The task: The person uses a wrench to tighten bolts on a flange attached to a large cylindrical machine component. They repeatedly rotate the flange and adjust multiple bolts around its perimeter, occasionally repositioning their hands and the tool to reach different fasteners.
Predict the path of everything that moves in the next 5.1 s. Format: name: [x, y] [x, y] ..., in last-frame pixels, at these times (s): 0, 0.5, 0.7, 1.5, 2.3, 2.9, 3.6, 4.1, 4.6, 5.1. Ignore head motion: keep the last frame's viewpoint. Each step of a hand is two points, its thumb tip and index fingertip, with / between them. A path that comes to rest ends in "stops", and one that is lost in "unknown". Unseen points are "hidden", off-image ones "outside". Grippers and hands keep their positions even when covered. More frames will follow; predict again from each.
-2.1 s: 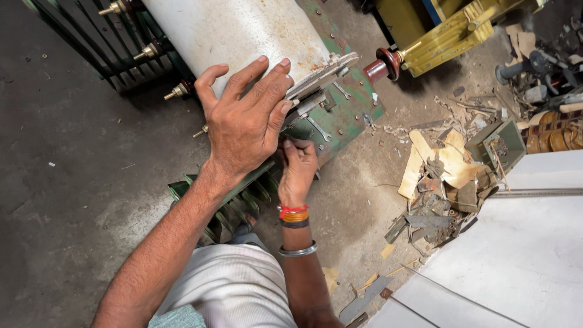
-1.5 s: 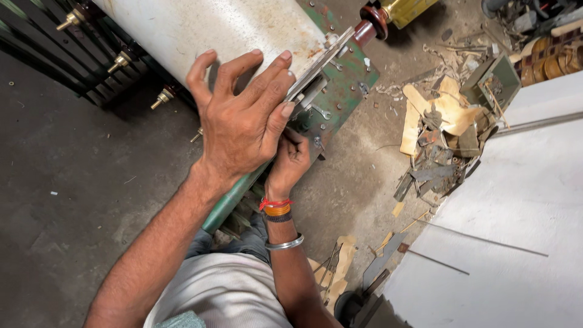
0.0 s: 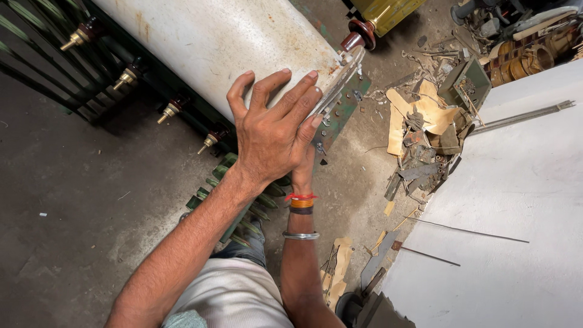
silver open-ended wrench: [319, 122] [319, 122] [319, 122] [319, 122] [319, 122] [302, 115] [325, 139] [317, 124] [287, 155] [312, 163]
left hand: [320, 117]/[317, 93] [318, 118]/[315, 97] [318, 117]/[315, 96] [314, 121]/[309, 99] [313, 119]/[309, 98] [311, 120]/[307, 96] [316, 128]/[312, 104] [316, 127]/[311, 105] [311, 126]/[306, 105] [310, 128]/[306, 107]
right hand: [288, 134]/[287, 123] [302, 133]/[298, 131] [292, 134]/[289, 131] [288, 141]/[290, 138] [289, 138]/[276, 149] [300, 122]/[307, 110] [320, 133]/[312, 127] [313, 134]/[302, 125] [291, 140]/[280, 131] [320, 152]/[314, 151]

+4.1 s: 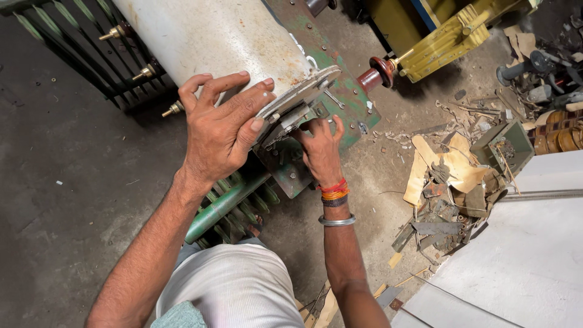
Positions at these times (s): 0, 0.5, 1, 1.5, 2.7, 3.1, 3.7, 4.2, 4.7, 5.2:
silver open-ended wrench: [302, 131] [272, 160] [299, 174] [274, 191] [263, 159] [255, 161] [289, 140] [262, 165] [278, 151] [292, 138]
right hand: [301, 143]/[290, 132] [281, 147]/[275, 138] [312, 166]/[307, 165] [279, 203]/[269, 187] [256, 169]/[270, 152] [233, 179]/[243, 169] [305, 126]/[300, 131] [250, 176]/[267, 162] [225, 185]/[237, 176] [317, 123]/[306, 130]

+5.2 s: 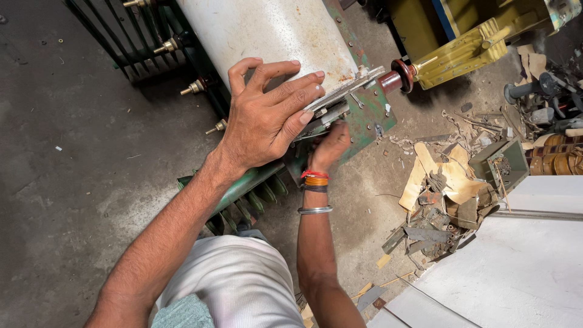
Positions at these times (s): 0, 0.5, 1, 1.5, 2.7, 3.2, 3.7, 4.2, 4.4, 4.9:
silver open-ended wrench: [316, 133] [270, 164] [291, 157] [317, 164] [301, 169] [330, 136] [313, 150] [320, 157] [328, 133] [298, 160]
right hand: [342, 122]/[330, 127] [283, 159]/[263, 164] [300, 152]/[303, 158] [319, 161]/[312, 158] [301, 157]/[292, 157] [333, 141]/[328, 132] [310, 136]/[306, 139] [320, 147]/[315, 143] [328, 138]/[328, 130] [300, 140]/[296, 146]

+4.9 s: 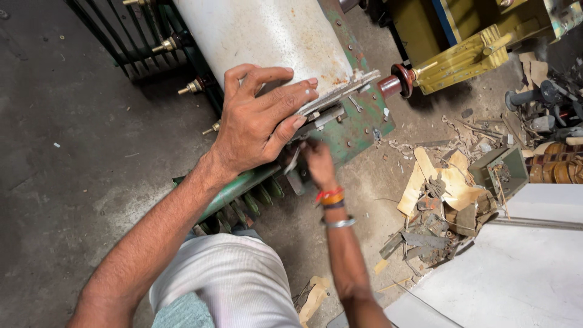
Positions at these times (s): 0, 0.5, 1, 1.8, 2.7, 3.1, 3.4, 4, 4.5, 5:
silver open-ended wrench: [294, 159] [316, 140] [324, 127] [290, 153] [323, 129] [309, 136] [301, 141] [282, 150] [294, 162] [312, 142]
left hand: [302, 115]/[312, 92] [303, 117]/[312, 93] [303, 114]/[313, 91] [305, 119]/[312, 95] [306, 117]/[314, 97] [308, 112]/[315, 89] [311, 110]/[317, 88] [315, 113]/[320, 92] stops
right hand: [297, 139]/[292, 144] [318, 147]/[316, 138] [319, 134]/[328, 125] [301, 144]/[296, 153] [315, 135]/[327, 125] [315, 122]/[319, 109] [306, 132]/[308, 128] [299, 137]/[283, 145] [298, 157]/[292, 159] [310, 139]/[310, 134]

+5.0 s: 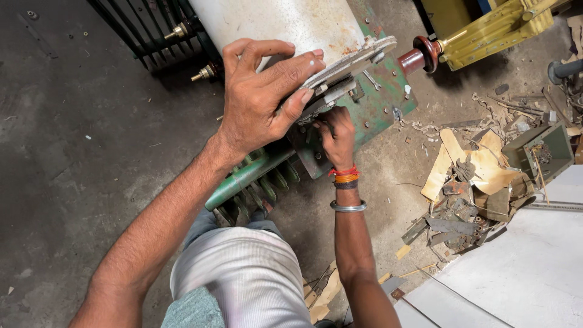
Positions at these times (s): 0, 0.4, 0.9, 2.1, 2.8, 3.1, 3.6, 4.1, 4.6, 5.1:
silver open-ended wrench: [321, 125] [306, 128] [282, 160] [266, 158] [312, 129] [302, 134] [286, 142] [312, 129] hidden hidden
left hand: [307, 91]/[316, 66] [307, 90]/[314, 66] [308, 93]/[314, 69] [306, 98]/[317, 70] [305, 93]/[317, 67] [308, 90]/[320, 58] [314, 93]/[326, 62] [311, 96]/[321, 68] [323, 106]/[330, 67] [314, 95]/[328, 60]
right hand: [318, 122]/[318, 117] [302, 118]/[295, 122] [287, 150]/[274, 150] [289, 140]/[277, 156] [313, 131]/[312, 127] [297, 123]/[294, 121] [291, 142]/[276, 148] [315, 130]/[313, 126] [301, 130]/[304, 113] [282, 137]/[285, 128]

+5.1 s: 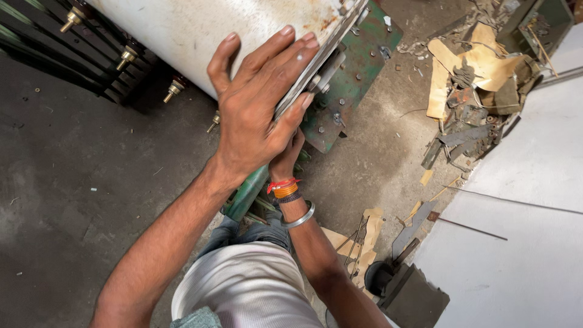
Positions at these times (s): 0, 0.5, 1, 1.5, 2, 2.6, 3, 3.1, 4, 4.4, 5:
silver open-ended wrench: hidden hidden hidden [294, 144] [355, 87] [328, 72] [336, 67] [336, 61] [307, 112] [304, 130] [313, 89]
left hand: [311, 96]/[312, 53] [314, 99]/[313, 54] [311, 102]/[312, 59] [304, 99]/[305, 57] [299, 95]/[297, 57] [287, 98]/[289, 57] [286, 97]/[290, 57] [284, 97]/[289, 56] [295, 96]/[298, 52] [296, 108]/[299, 53] [296, 107]/[300, 56]
right hand: [283, 129]/[281, 117] [278, 127]/[280, 120] [270, 122]/[270, 116] [296, 149]/[287, 150] [375, 95]/[363, 81] [332, 77]/[343, 60] [324, 77]/[347, 42] [323, 74]/[350, 33] [311, 117]/[295, 121] [291, 142]/[305, 134] [335, 98]/[325, 90]

